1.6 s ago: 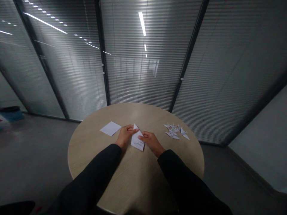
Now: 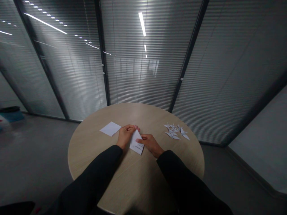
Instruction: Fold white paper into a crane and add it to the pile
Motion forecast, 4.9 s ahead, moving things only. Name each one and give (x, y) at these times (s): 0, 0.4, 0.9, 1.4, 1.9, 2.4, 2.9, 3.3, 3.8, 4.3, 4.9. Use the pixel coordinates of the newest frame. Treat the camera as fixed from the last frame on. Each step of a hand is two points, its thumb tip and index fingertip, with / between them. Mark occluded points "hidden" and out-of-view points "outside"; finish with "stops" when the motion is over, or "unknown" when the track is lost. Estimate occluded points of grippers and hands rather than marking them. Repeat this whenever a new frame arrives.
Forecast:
partly folded white paper with printed text: (137, 142) (136, 143) (136, 142) (136, 143) (135, 144) (136, 143) (136, 143) (135, 140) (133, 137) (134, 136) (138, 142)
right hand: (136, 140)/(136, 140) (135, 141)/(135, 142) (135, 141)/(135, 142) (135, 141)/(135, 142) (138, 135)/(137, 141) (139, 136)/(141, 142) (138, 135)/(139, 141) (138, 135)/(136, 140) (139, 136)/(138, 140) (141, 135)/(142, 141) (139, 134)/(139, 140)

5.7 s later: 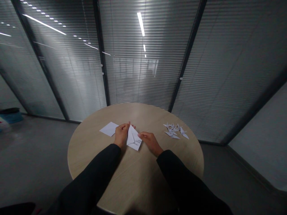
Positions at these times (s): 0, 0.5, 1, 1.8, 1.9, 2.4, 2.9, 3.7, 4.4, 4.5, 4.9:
partly folded white paper with printed text: (134, 138) (134, 137) (135, 136) (136, 136) (137, 136) (142, 136) (139, 141) (134, 128) (135, 125) (135, 125) (138, 124)
left hand: (131, 122)/(132, 127) (137, 128)/(136, 130) (133, 124)/(135, 128) (134, 126)/(135, 128) (136, 128)/(135, 127) (138, 136)/(136, 129) (140, 140)/(138, 141) (132, 128)/(134, 128) (134, 128)/(136, 125) (133, 128)/(135, 125) (133, 126)/(137, 125)
right hand: (138, 134)/(136, 138) (140, 134)/(139, 138) (141, 133)/(141, 138) (141, 133)/(137, 132) (143, 132)/(139, 132) (146, 128)/(143, 129) (142, 133)/(139, 128) (142, 135)/(137, 136) (137, 138)/(134, 137) (138, 137)/(134, 136) (142, 132)/(141, 133)

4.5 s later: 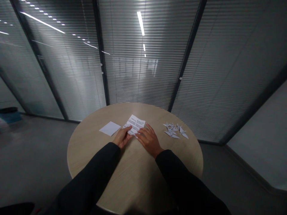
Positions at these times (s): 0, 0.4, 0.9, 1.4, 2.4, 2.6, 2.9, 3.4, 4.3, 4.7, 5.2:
partly folded white paper with printed text: (135, 125) (137, 124) (136, 125) (138, 125) (141, 125) (142, 125) (144, 125) (143, 126) (142, 127) stops
left hand: (132, 127)/(134, 124) (133, 126)/(136, 125) (133, 129)/(136, 126) (135, 128)/(138, 126) (141, 131)/(139, 127) (140, 131)/(138, 127) (136, 130)/(134, 125) (136, 130)/(132, 129) (136, 128)/(132, 123) (136, 126)/(134, 125) (135, 125)/(135, 125)
right hand: (138, 137)/(134, 136) (141, 131)/(141, 132) (141, 133)/(136, 130) (144, 129)/(143, 130) (146, 128)/(150, 124) (144, 129)/(150, 120) (146, 128)/(151, 121) (146, 128)/(150, 122) (144, 129)/(148, 124) (142, 132)/(143, 127) (142, 132)/(143, 127)

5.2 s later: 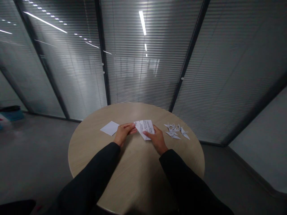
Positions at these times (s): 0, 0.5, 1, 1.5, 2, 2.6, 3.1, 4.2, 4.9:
left hand: (136, 125)/(136, 125) (135, 124)/(136, 124) (134, 123)/(134, 125) (137, 125)/(138, 127) (136, 124)/(136, 127) (140, 127)/(138, 128) (140, 127)/(138, 128) (141, 130)/(139, 133) (142, 131)/(139, 138)
right hand: (143, 132)/(145, 127) (144, 131)/(145, 127) (143, 132)/(144, 127) (143, 132)/(145, 127) (141, 133)/(143, 126) (141, 134)/(145, 128) (140, 135)/(143, 127) (141, 135)/(141, 132) (142, 132)/(142, 131)

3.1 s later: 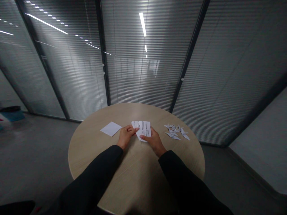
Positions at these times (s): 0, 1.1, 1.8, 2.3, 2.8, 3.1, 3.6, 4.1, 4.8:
partly folded white paper with printed text: (143, 130) (144, 132) (147, 128) (144, 130) (141, 132) (141, 133) stops
left hand: (140, 128)/(138, 129) (141, 131)/(139, 134) (142, 132)/(139, 138) (138, 128)/(138, 133) (135, 126)/(137, 131) (135, 126)/(136, 131) (134, 123)/(135, 127) (132, 121)/(135, 124) (136, 126)/(137, 129)
right hand: (140, 136)/(143, 128) (141, 136)/(141, 133) (142, 132)/(142, 131) (139, 136)/(139, 132) (138, 137)/(137, 133) (136, 139)/(136, 134) (136, 140)/(136, 136) (135, 141)/(135, 137) (143, 131)/(140, 126)

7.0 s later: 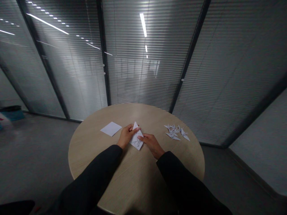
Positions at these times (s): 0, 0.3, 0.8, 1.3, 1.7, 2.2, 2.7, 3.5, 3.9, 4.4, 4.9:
partly folded white paper with printed text: (137, 137) (137, 137) (137, 137) (138, 138) (137, 140) (137, 140) (137, 139) (138, 142) (138, 143) stops

